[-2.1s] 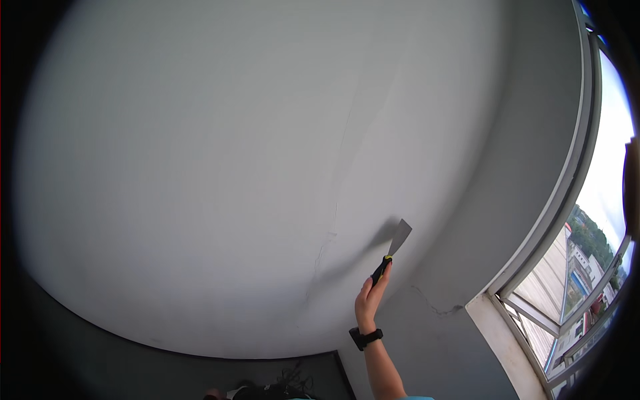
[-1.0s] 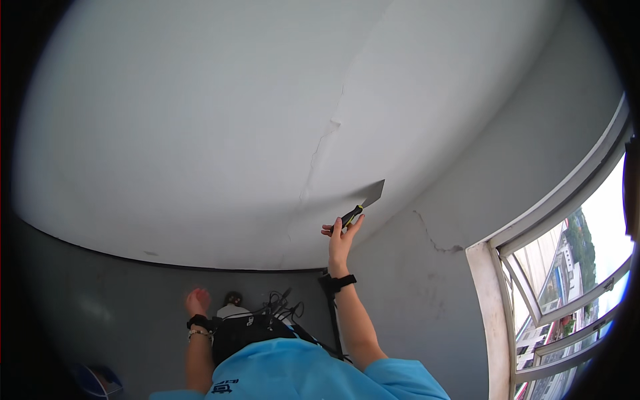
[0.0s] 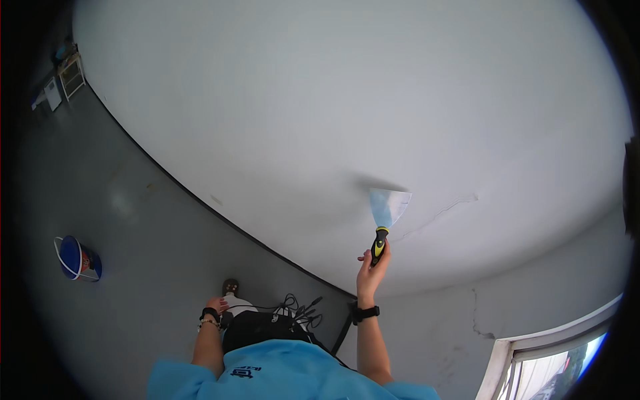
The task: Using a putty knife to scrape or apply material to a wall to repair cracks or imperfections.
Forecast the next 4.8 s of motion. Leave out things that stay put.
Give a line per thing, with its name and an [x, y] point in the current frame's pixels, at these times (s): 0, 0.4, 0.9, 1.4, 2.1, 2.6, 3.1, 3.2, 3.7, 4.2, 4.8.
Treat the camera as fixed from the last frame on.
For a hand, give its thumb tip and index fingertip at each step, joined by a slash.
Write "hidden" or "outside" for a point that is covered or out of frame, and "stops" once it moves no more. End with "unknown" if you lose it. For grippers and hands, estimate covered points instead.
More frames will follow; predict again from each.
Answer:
putty knife with black and yellow handle: [383, 226] [394, 225] [393, 227] [403, 228] [402, 221] [402, 220] [346, 213] [337, 206] [325, 209] [362, 172] [348, 174]
left hand: [220, 294]/[225, 296] [206, 296]/[210, 298] [199, 266]/[201, 270] [206, 278]/[209, 284] [236, 284]/[240, 285] [225, 247]/[228, 247] [296, 124]/[304, 121] [300, 119]/[306, 116] [335, 126]/[349, 120] [354, 197]/[358, 191] [335, 176]/[336, 168]
right hand: [369, 250]/[383, 238] [371, 233]/[383, 231] [370, 230]/[378, 231] [379, 230]/[386, 231] [378, 226]/[387, 224] [378, 226]/[387, 224] [316, 199]/[319, 206] [303, 190]/[309, 198] [292, 191]/[303, 198] [341, 193]/[354, 183] [273, 187]/[275, 187]

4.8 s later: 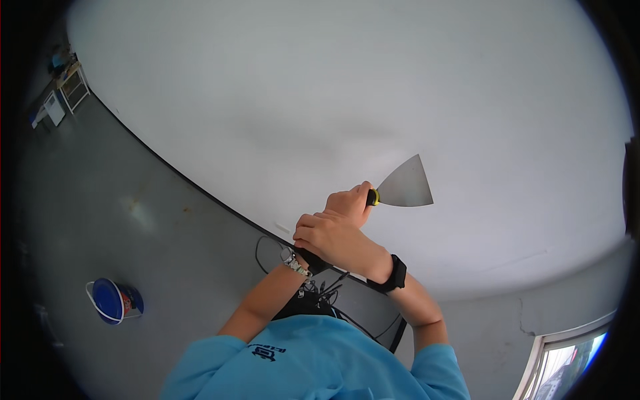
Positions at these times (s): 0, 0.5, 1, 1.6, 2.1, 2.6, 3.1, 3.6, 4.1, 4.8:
putty knife with black and yellow handle: [382, 195] [371, 197] [374, 196] [351, 175] [365, 192] [385, 174] [344, 182] [330, 191] [348, 189] [417, 166]
left hand: [367, 197]/[367, 189] [356, 201]/[354, 191] [355, 200]/[355, 192] [343, 183]/[338, 175] [385, 208]/[388, 196] [406, 293]/[408, 286] [418, 267]/[414, 261] [422, 261]/[418, 254] [399, 291]/[404, 285] [392, 288]/[394, 256]
right hand: [300, 236]/[302, 235] [298, 254]/[302, 249] [287, 199]/[288, 198] [296, 245]/[299, 241] [357, 224]/[367, 209] [379, 207]/[392, 200] [357, 213]/[369, 206] [343, 221]/[356, 217] [356, 217]/[366, 215] [409, 199]/[415, 200]

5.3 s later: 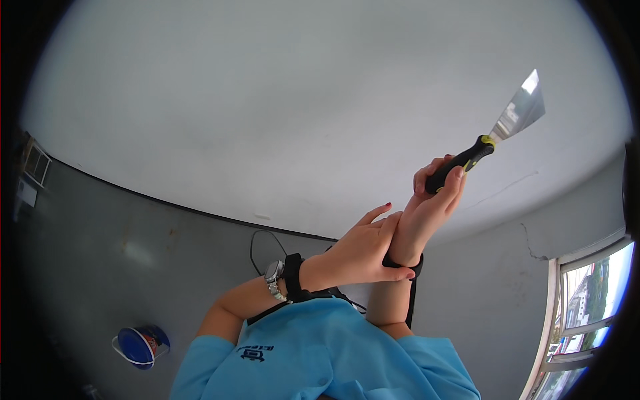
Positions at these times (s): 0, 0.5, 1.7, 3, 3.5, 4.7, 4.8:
putty knife with black and yellow handle: [492, 139] [523, 212] [308, 245] [447, 181] [434, 171] [445, 185] [454, 184]
left hand: [411, 274]/[407, 222] [385, 275]/[397, 247] [317, 180]/[314, 179] [262, 236]/[266, 239] [234, 273]/[240, 275] [234, 282]/[240, 283] [234, 283]/[240, 283]
right hand: [462, 163]/[446, 158] [477, 193]/[484, 187] [305, 260]/[311, 245] [428, 182]/[427, 186] [418, 174]/[417, 181] [434, 190]/[436, 187] [437, 189]/[439, 186]

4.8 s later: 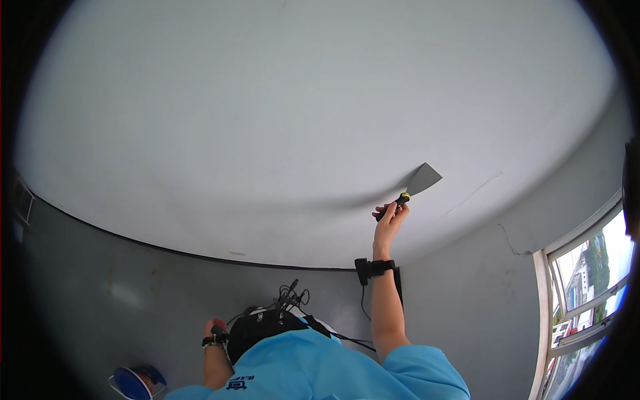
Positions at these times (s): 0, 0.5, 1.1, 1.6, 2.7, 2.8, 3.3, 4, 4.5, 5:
putty knife with black and yellow handle: [409, 193] [410, 183] [319, 197] [320, 185] [322, 77] [323, 78] [288, 69] [279, 71] [269, 119] [288, 180]
left hand: [209, 314]/[215, 315] [214, 312]/[220, 313] [216, 323]/[220, 322] [219, 323]/[224, 321] [223, 327]/[230, 326] [223, 327]/[229, 326] [222, 327]/[229, 326] [222, 335]/[227, 333] [224, 336]/[227, 333] [218, 337]/[221, 334]
right hand: [392, 200]/[394, 198] [395, 197]/[399, 192] [316, 212]/[324, 205] [310, 200]/[320, 195] [305, 98]/[316, 94] [304, 99]/[315, 96] [279, 95]/[290, 92] [269, 94]/[275, 97] [272, 143]/[271, 134] [299, 193]/[300, 186]

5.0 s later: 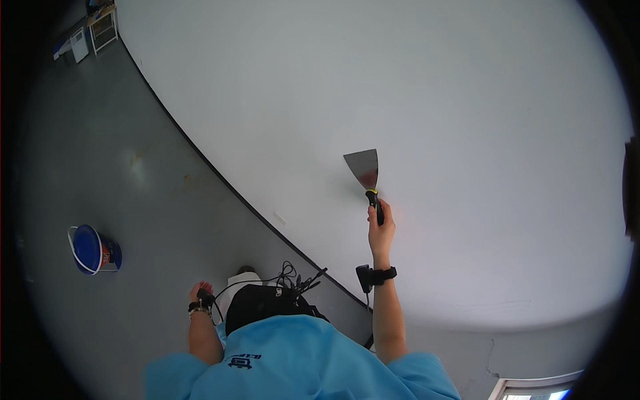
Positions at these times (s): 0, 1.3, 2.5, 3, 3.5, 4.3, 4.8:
putty knife with black and yellow handle: [370, 187] [352, 220] [339, 162] [352, 158] [356, 168] [358, 175] [360, 149]
left hand: [198, 278]/[202, 278] [198, 286]/[203, 285] [200, 277]/[205, 277] [198, 272]/[203, 271] [192, 269]/[197, 268] [184, 271]/[189, 272] [185, 220]/[188, 223]
right hand: [372, 205]/[377, 199] [353, 220]/[360, 215] [356, 170]/[362, 164] [369, 166]/[374, 161] [371, 174]/[376, 169] [366, 180]/[372, 171] [376, 163]/[381, 155]

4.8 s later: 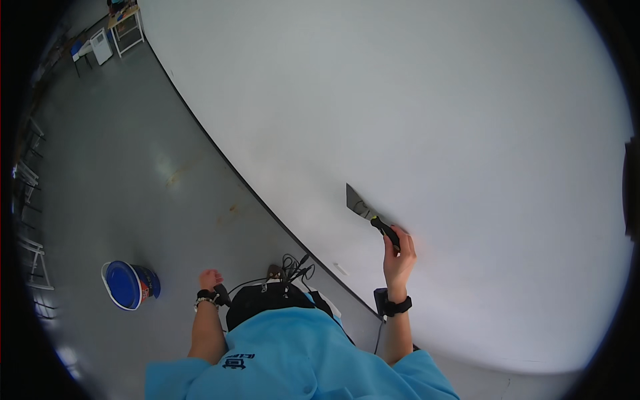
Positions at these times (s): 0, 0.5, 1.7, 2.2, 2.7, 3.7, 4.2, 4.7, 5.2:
putty knife with black and yellow handle: [372, 218] [431, 183] [435, 200] [442, 205] [444, 204] [437, 191] [431, 184] [429, 181] [429, 173]
left hand: [213, 267]/[216, 268] [215, 245]/[221, 247] [206, 230]/[210, 235] [209, 233]/[215, 238] [211, 237]/[216, 240] [214, 251]/[219, 253] [214, 261]/[220, 262] [214, 269]/[221, 270] [214, 273]/[221, 274]
right hand: [389, 233]/[394, 225] [445, 221]/[449, 210] [432, 231]/[432, 226] [424, 226]/[408, 221] [422, 221]/[403, 210] [418, 218]/[406, 205] [399, 204]/[392, 200] [400, 200]/[389, 197] [398, 191]/[384, 193]

